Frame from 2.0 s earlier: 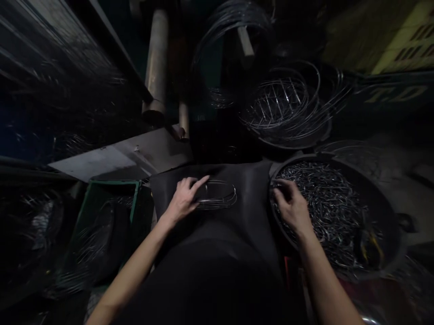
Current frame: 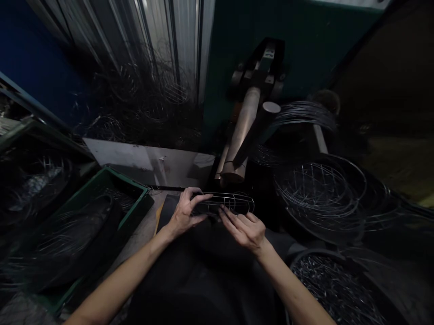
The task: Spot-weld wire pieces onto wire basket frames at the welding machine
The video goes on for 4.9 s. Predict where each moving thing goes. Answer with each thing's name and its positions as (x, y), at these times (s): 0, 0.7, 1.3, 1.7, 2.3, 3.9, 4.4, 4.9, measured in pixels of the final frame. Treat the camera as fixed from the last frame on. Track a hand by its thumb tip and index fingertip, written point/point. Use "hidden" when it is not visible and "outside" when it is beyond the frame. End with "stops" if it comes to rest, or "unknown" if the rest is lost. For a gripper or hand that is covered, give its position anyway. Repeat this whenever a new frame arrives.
oval wire basket frame: (224, 206) (225, 200) (224, 198) (227, 194) (228, 194) (220, 225) (213, 224) (219, 216)
left hand: (205, 212)/(211, 195) (209, 209)/(214, 192) (209, 205)/(214, 188) (211, 201)/(217, 185) (212, 200)/(217, 183) (193, 223)/(204, 204) (198, 226)/(203, 207) (201, 215)/(206, 194)
right hand: (225, 218)/(216, 210) (227, 214)/(216, 206) (226, 211)/(215, 204) (228, 204)/(220, 201) (230, 202)/(223, 198) unknown

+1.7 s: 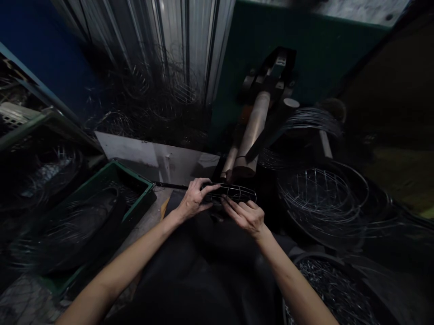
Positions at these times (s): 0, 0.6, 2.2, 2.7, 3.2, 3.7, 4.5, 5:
oval wire basket frame: (229, 195) (230, 195) (219, 225) (214, 224) (220, 215) (222, 211) (233, 206) (234, 198)
left hand: (212, 201)/(219, 185) (213, 200)/(220, 184) (193, 221)/(205, 203) (198, 225)/(204, 207) (203, 214)/(209, 194) (210, 215)/(217, 196) (217, 212)/(220, 193) (219, 206)/(223, 189)

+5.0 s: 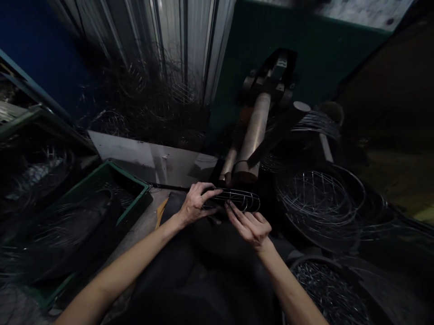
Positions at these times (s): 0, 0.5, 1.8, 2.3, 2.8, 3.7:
oval wire basket frame: (232, 200) (231, 196) (206, 188) (209, 212) (208, 225) (217, 223)
left hand: (217, 207)/(221, 191) (217, 203)/(221, 186) (189, 195)/(184, 175) (188, 211)/(191, 195) (191, 218)/(200, 202) (203, 225)/(215, 206)
right hand: (233, 212)/(226, 205) (233, 208)/(225, 201) (292, 296)/(295, 295) unknown

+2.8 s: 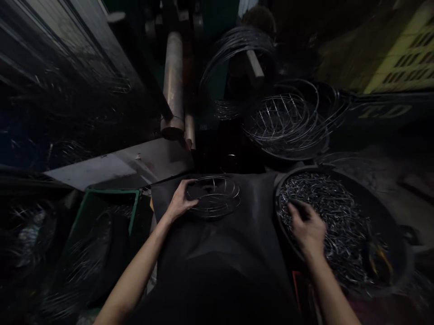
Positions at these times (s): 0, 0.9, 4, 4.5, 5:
oval wire basket frame: (212, 196) (217, 190) (218, 211) (219, 213) (212, 201)
left hand: (196, 199)/(196, 182) (207, 198)/(209, 178) (198, 223)/(188, 216) (204, 225)/(201, 211) (197, 214)/(196, 194)
right hand: (282, 207)/(282, 202) (222, 195)/(216, 187) unknown

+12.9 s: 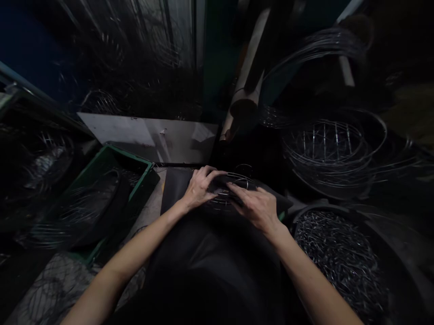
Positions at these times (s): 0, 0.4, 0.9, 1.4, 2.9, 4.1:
oval wire basket frame: (229, 191) (228, 192) (231, 187) (231, 181) (235, 158) hidden
left hand: (222, 192)/(225, 173) (219, 193)/(222, 176) (215, 188)/(216, 172) (215, 184)/(214, 169) (219, 165)/(220, 149) unknown
right hand: (231, 196)/(228, 183) (229, 198)/(226, 189) (231, 196)/(224, 187) (230, 190)/(223, 185) (235, 173)/(224, 164) (315, 253)/(315, 246)

